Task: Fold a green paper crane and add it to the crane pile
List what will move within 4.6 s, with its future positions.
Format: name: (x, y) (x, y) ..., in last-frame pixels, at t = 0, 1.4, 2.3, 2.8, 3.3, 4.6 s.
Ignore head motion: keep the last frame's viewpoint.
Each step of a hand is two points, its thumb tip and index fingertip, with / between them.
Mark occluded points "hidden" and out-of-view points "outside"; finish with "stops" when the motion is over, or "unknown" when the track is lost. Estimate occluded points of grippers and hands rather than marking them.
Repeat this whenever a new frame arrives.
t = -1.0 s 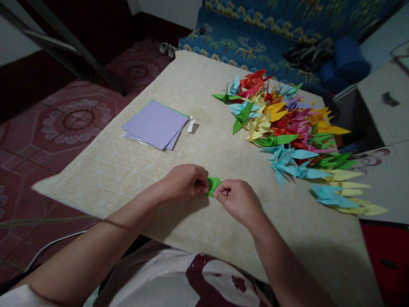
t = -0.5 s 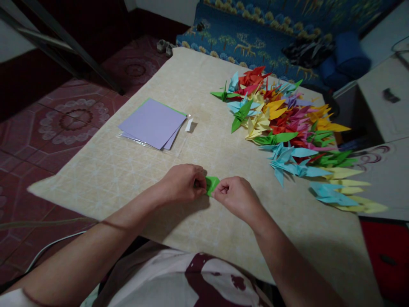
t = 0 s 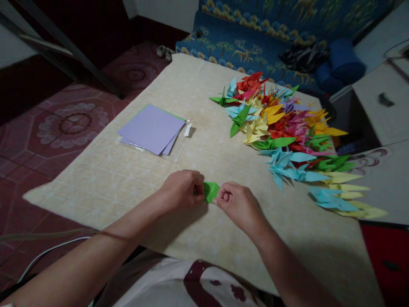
green folded origami paper: (211, 192) (209, 204) (210, 199) stops
left hand: (200, 196)/(199, 197) (213, 194)/(214, 196) (202, 209)/(207, 208) (202, 204)/(204, 206) (202, 203)/(203, 206) (199, 200)/(202, 203)
right hand: (218, 198)/(221, 201) (219, 211)/(212, 205) (214, 210)/(210, 210) (213, 204)/(212, 209) (214, 207)/(214, 208) (217, 201)/(218, 203)

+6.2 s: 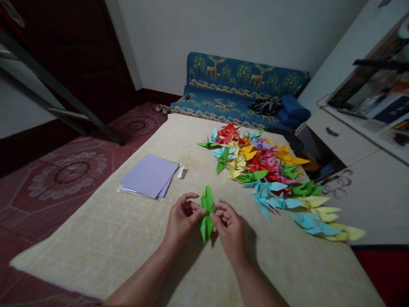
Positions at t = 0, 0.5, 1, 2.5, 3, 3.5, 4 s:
green folded origami paper: (207, 214) (212, 210) (209, 205) (208, 212) (206, 216) stops
left hand: (208, 210)/(200, 199) (210, 211)/(207, 214) (207, 212)/(208, 218) (210, 214)/(201, 194) (209, 214)/(207, 212) (211, 215)/(205, 214) (212, 215)/(208, 218)
right hand: (212, 213)/(213, 208) (217, 210)/(217, 218) (214, 213)/(212, 214) (214, 216)/(211, 219) (215, 215)/(213, 216) (212, 216)/(213, 225) (213, 218)/(214, 229)

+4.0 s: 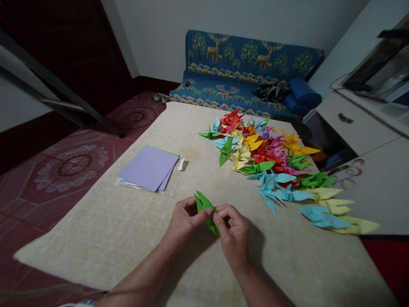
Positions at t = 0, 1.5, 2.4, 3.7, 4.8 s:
green folded origami paper: (206, 211) (214, 212) (212, 220) (218, 213) (214, 211)
left hand: (215, 210)/(211, 212) (212, 210)/(210, 211) (214, 209)/(210, 215) (217, 215)/(216, 220) (211, 213)/(208, 212)
right hand: (216, 213)/(217, 224) (215, 209)/(221, 217) (214, 210)/(219, 224) (223, 203)/(226, 205) (219, 207)/(219, 205)

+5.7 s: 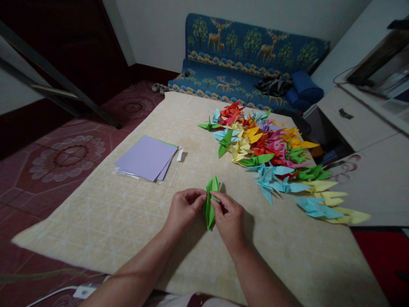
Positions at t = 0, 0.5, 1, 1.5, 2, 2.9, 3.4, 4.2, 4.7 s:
green folded origami paper: (210, 202) (210, 204) (209, 204) (208, 197) (207, 203) (208, 203) (206, 205) (220, 191) (219, 200)
left hand: (210, 197)/(209, 197) (206, 201)/(208, 195) (208, 201)/(211, 204) (205, 204)/(213, 197) (201, 207)/(212, 196) (191, 229)/(197, 227) (206, 207)/(199, 188) (214, 205)/(221, 200) (221, 194)/(216, 198)
right hand: (215, 200)/(209, 193) (214, 199)/(208, 194) (214, 202)/(206, 196) (211, 210)/(207, 194) (208, 212)/(208, 189) (222, 207)/(222, 196) (208, 201)/(209, 191) (224, 192)/(221, 195) (225, 188)/(227, 184)

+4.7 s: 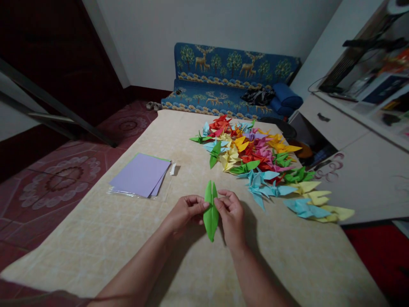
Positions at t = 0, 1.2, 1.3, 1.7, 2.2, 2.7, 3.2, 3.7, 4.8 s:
green folded origami paper: (211, 210) (201, 203) (200, 203) (204, 203) (207, 203) (207, 204) (207, 207) stops
left hand: (212, 203)/(208, 208) (202, 198)/(206, 193) (202, 198)/(206, 195) (206, 201)/(209, 203) (205, 199)/(202, 198) (208, 206)/(210, 209) (208, 205)/(207, 214) (212, 207)/(211, 215) (212, 209)/(201, 207)
right hand: (215, 197)/(218, 194) (206, 210)/(197, 207) (205, 209)/(198, 208) (207, 204)/(209, 210) (212, 201)/(214, 207) (213, 201)/(213, 208) (212, 203)/(211, 209) (212, 202)/(215, 210) (210, 200)/(218, 206)

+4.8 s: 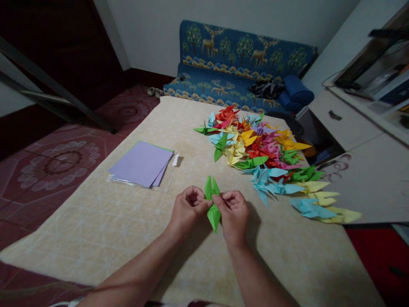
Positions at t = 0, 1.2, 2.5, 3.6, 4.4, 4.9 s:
green folded origami paper: (213, 204) (219, 204) (212, 201) (210, 190) stops
left hand: (217, 204)/(205, 202) (209, 192)/(220, 202) (209, 198)/(207, 195) (208, 202)/(207, 203) (206, 198)/(205, 202) (203, 199)/(202, 195)
right hand: (215, 195)/(223, 201) (225, 194)/(226, 195) (215, 207)/(210, 200) (214, 200)/(213, 202) (214, 196)/(214, 201) (214, 196)/(217, 193)

